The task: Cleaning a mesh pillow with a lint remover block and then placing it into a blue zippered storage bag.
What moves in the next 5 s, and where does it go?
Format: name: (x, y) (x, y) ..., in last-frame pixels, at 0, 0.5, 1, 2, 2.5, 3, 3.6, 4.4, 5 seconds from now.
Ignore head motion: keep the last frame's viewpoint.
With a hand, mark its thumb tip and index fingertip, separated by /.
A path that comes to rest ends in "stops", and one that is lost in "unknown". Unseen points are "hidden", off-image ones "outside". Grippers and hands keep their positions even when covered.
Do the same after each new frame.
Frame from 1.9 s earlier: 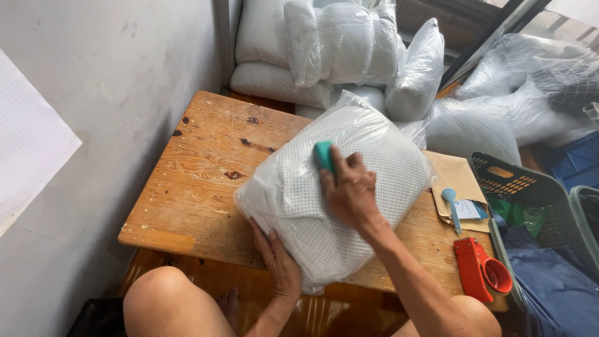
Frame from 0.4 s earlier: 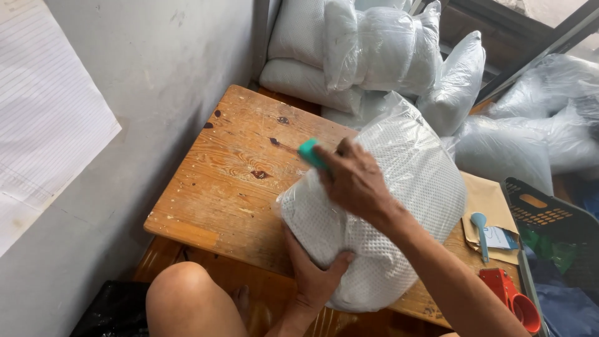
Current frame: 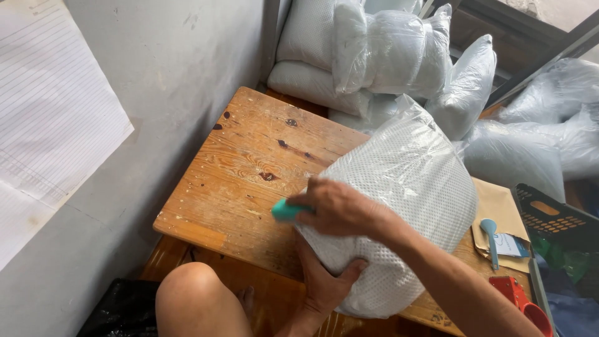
teal lint remover block: (288, 211) (277, 223) (331, 218) (303, 215) (334, 225) (338, 233) (301, 251) (361, 292) (430, 274)
left hand: (361, 262)/(302, 228) (365, 264)/(301, 231) (360, 259)/(296, 225) (261, 237)/(298, 208) (310, 201)/(299, 212) (299, 199)/(292, 220) (296, 200)/(294, 213) (354, 209)/(352, 186) (346, 216)/(328, 190)
right hand: (296, 210)/(288, 204) (280, 215)/(294, 222) (350, 231)/(341, 223) (321, 236)/(306, 212) (360, 241)/(343, 215) (357, 257)/(344, 229) (324, 264)/(314, 256) (394, 310)/(369, 281) (420, 290)/(445, 268)

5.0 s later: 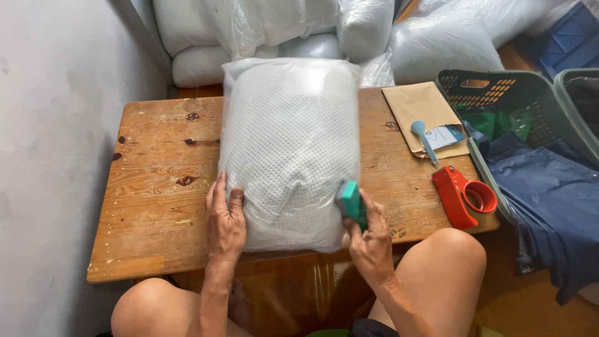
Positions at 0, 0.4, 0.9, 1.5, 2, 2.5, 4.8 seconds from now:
white mesh pillow in clear plastic wrap: (290, 154) (290, 153) (285, 148) (279, 142) (275, 145) (282, 148) (291, 137)
teal lint remover block: (352, 203) (349, 208) (378, 183) (321, 247) (322, 243) (353, 214) (282, 273)
left hand: (240, 190)/(225, 172) (304, 198)/(287, 159) (294, 211)/(258, 156) (273, 204)/(242, 158) (267, 201)/(235, 158) (287, 209)/(269, 166) (341, 166)/(338, 127)
right hand: (348, 223)/(362, 192) (343, 219)/(362, 199) (369, 190)/(381, 174) (327, 254)/(336, 230) (328, 250)/(330, 231) (343, 228)/(358, 204) (300, 279)/(287, 255)

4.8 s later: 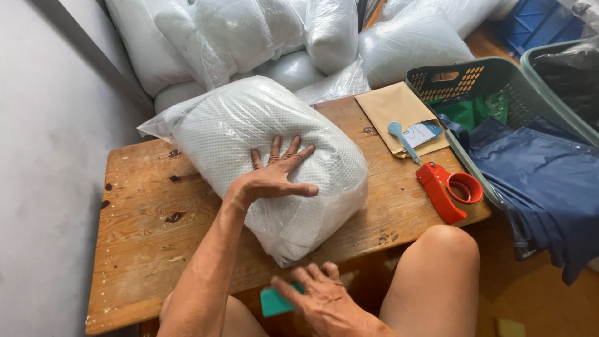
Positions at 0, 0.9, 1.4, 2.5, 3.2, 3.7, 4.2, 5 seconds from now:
white mesh pillow in clear plastic wrap: (270, 161) (271, 163) (269, 157) (237, 211) (222, 211) (216, 220) (202, 227) (205, 227)
teal lint remover block: (279, 300) (387, 205) (294, 275) hidden (262, 312) (313, 258) (316, 186) (328, 155)
left hand: (316, 185)/(312, 145) (295, 218)/(244, 209) (291, 205)/(254, 205) (142, 261)/(95, 272) (134, 243)/(93, 217) (161, 205)/(98, 195) (286, 215)/(262, 175) (287, 229)/(259, 189)
right hand: (298, 303)/(280, 280) (379, 206)/(393, 199) (302, 282)/(304, 257) unknown

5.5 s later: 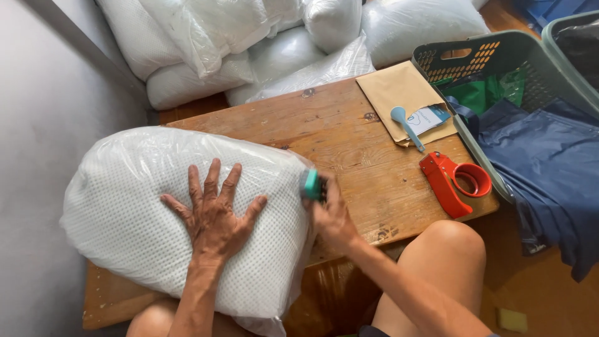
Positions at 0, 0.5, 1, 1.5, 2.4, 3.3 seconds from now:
white mesh pillow in clear plastic wrap: (190, 223) (198, 222) (229, 201) (243, 198) (233, 207) (243, 198)
teal lint remover block: (313, 185) (304, 271) (370, 193) (226, 270) (394, 136) (204, 168)
left hand: (263, 200)/(239, 166) (118, 189)/(68, 183) (123, 244)/(78, 237) (173, 248)/(116, 227) (136, 262)/(103, 223) (118, 282)/(106, 222)
right hand: (315, 198)/(314, 177) (299, 279)/(302, 258) (367, 186)/(368, 179) (228, 277)/(229, 247) (378, 141)/(404, 112) (199, 181)/(219, 140)

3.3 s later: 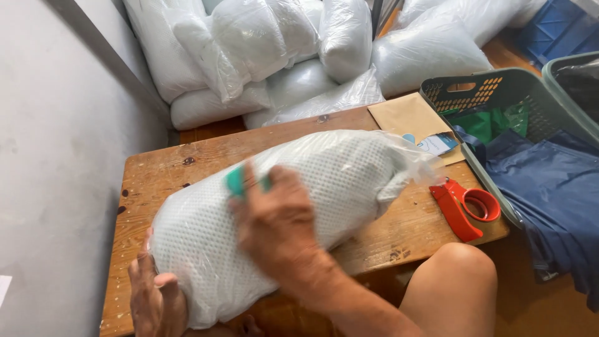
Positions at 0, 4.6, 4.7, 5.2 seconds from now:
white mesh pillow in clear plastic wrap: (267, 213) hidden (259, 201) (265, 191)
teal lint remover block: (243, 182) (240, 302) (332, 211) (225, 315)
right hand: (238, 194)/(258, 158) (254, 315)/(255, 285) (328, 230)/(341, 207) (234, 324)/(235, 296)

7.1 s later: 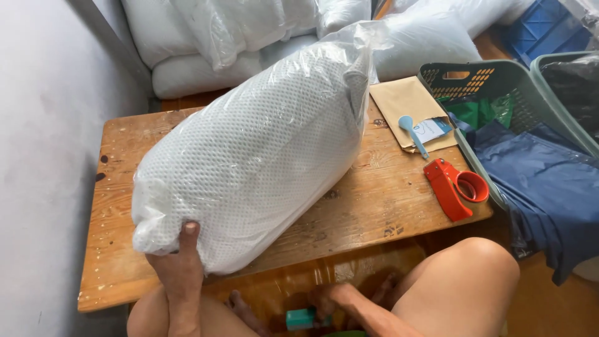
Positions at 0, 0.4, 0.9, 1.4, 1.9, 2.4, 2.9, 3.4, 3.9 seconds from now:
white mesh pillow in clear plastic wrap: (255, 154) (252, 156) (258, 155) (257, 154) (256, 153) (252, 150) (253, 155) (262, 166) (264, 162)
teal lint remover block: (304, 319) (353, 244) (375, 118) (323, 170) (261, 269) (209, 274) (374, 110) (361, 107) (276, 184)
left hand: (193, 219)/(160, 204) (193, 217)/(170, 206) (183, 237)/(151, 203) (157, 237)/(156, 206) (154, 237)/(159, 202) (145, 250)/(203, 231) (193, 238)/(158, 213) (190, 210)/(187, 192) (185, 217)/(181, 194)
right hand: (321, 324)/(324, 313) (368, 256)/(344, 261) (352, 144)/(381, 113) (318, 196)/(333, 168) (271, 264)/(264, 245) (237, 265)/(218, 239) (375, 115)/(369, 106) (355, 126)/(370, 102) (290, 204)/(295, 170)

